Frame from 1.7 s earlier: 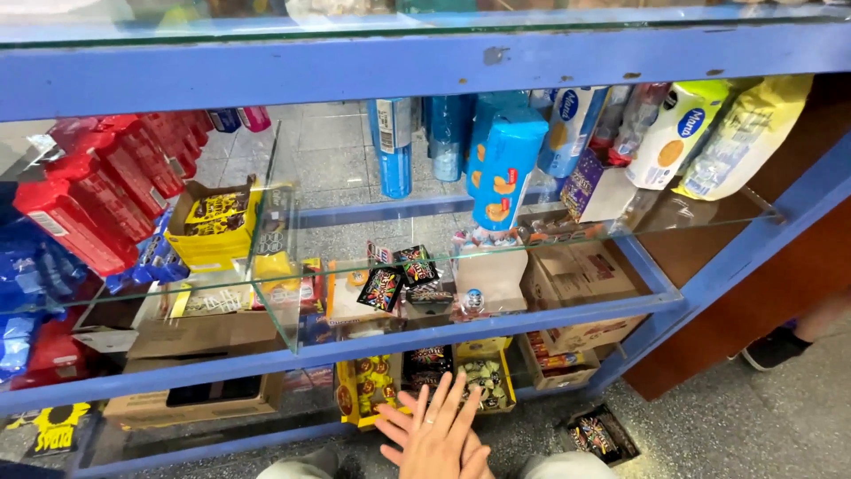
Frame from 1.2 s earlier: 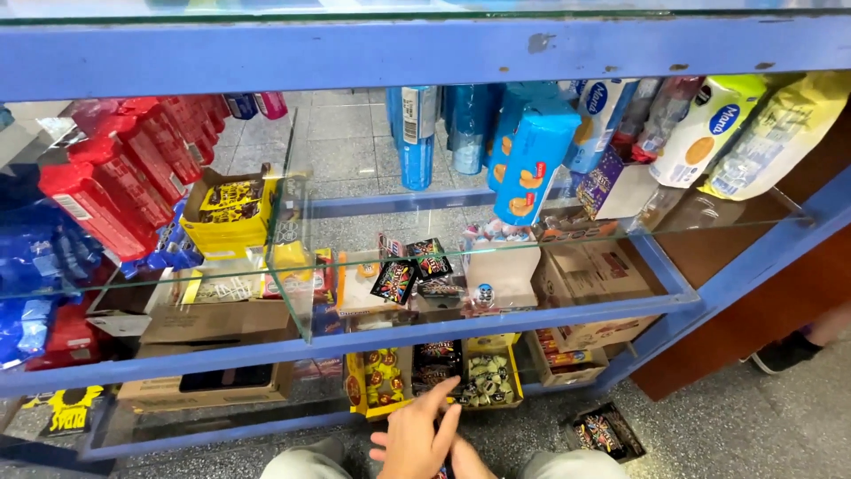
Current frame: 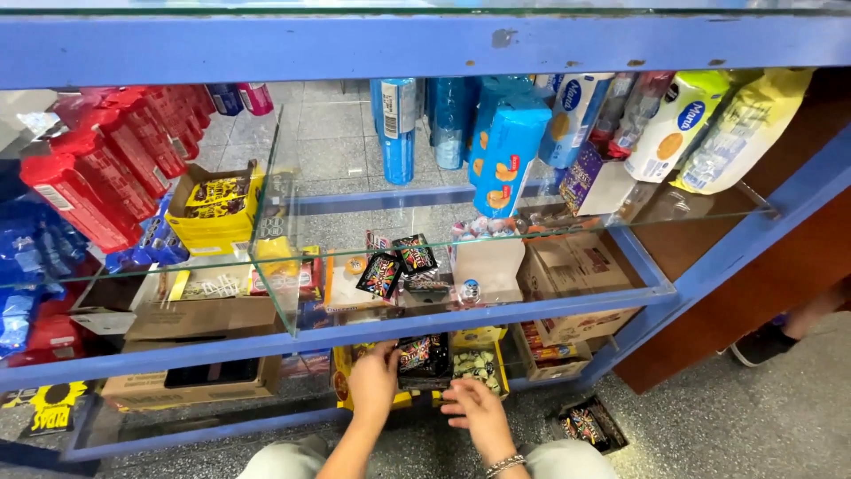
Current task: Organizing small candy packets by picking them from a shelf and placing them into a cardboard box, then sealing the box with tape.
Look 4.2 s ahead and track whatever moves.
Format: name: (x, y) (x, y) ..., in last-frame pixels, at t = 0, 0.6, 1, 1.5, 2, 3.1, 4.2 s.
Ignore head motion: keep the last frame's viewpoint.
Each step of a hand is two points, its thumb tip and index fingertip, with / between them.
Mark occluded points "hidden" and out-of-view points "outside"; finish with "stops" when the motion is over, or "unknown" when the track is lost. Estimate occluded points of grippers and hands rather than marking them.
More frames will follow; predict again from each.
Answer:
black candy packet: (380, 275) (380, 275) (380, 275) (380, 275) (380, 275) (380, 275) (456, 368)
left hand: (399, 350)/(395, 343) (425, 365)/(432, 355) (468, 400)/(471, 361) (461, 412)/(456, 369) (458, 413)/(455, 368) (450, 399)/(453, 362) (479, 425)/(480, 378)
right hand: (457, 384)/(450, 383) (438, 393)/(431, 397) (450, 381)/(456, 362) (430, 406)/(440, 369) (434, 400)/(436, 370) (435, 391)/(437, 368) (497, 370)/(463, 353)

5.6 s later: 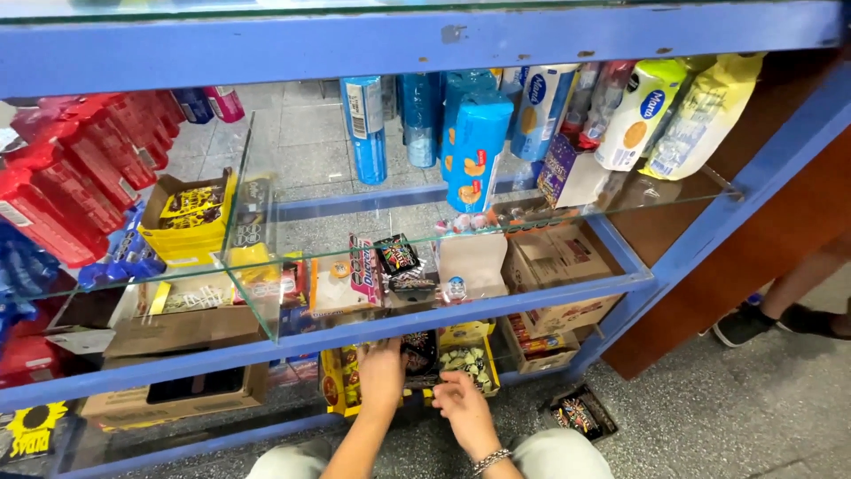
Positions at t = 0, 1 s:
left hand: (397, 351)/(401, 330) (427, 360)/(430, 351)
right hand: (437, 386)/(438, 377) (419, 398)/(419, 392)

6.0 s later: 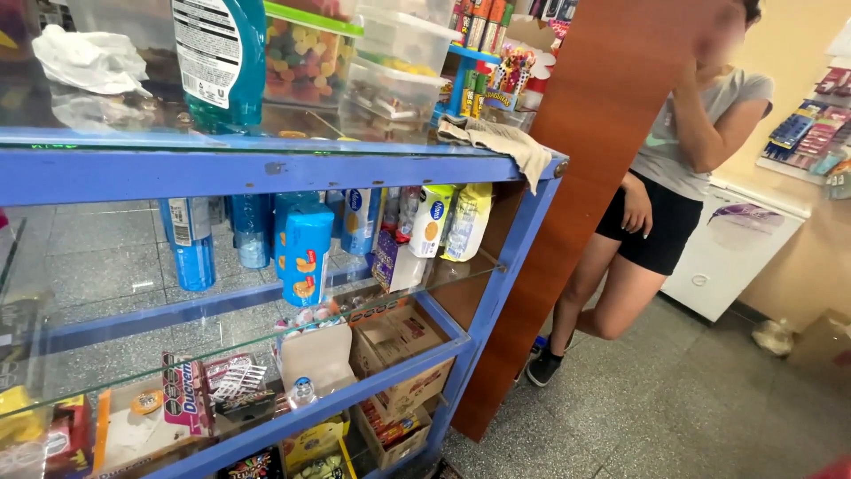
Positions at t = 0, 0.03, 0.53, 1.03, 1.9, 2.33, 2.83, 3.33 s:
black candy packet: hidden hidden hidden outside (258, 471) hidden hidden hidden
black candy display box: (253, 467) (253, 467) (253, 467) (253, 467) (253, 467) (250, 469) (249, 476) outside

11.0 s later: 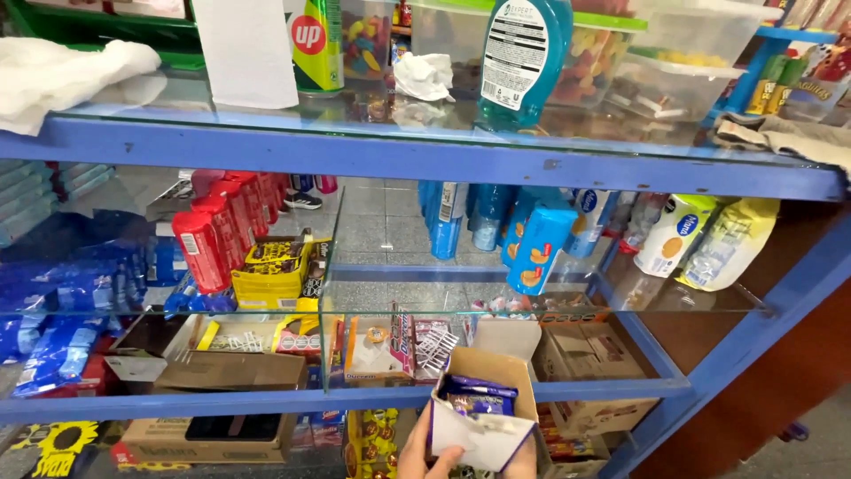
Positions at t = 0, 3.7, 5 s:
purple and white cardboard box: (481, 410) (436, 337) (436, 337)
black tape dispenser: hidden outside (609, 447)
left hand: (461, 443)/(434, 396) outside outside/(492, 473)

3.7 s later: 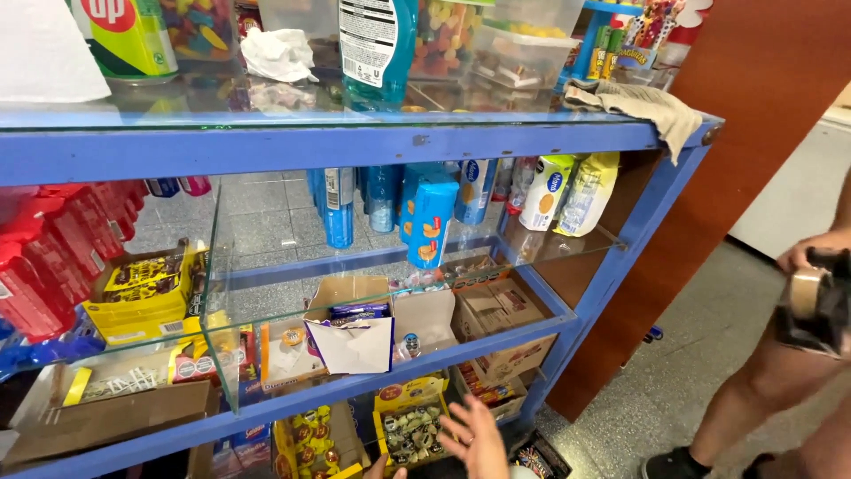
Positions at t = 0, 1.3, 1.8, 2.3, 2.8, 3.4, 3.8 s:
black tape dispenser: (814, 306) (525, 378) (473, 318) (451, 315) (449, 317) (448, 315) (444, 310)
left hand: (411, 456)/(388, 454) (431, 454)/(432, 430) (445, 411)/(440, 377) (473, 339)/(452, 321) (467, 339)/(453, 327) stops
right hand: (475, 397)/(466, 394) (528, 391)/(548, 364) (464, 325)/(492, 315) (458, 337)/(474, 322) (486, 337)/(471, 318) (470, 316)/(470, 321) (474, 328)/(481, 346)

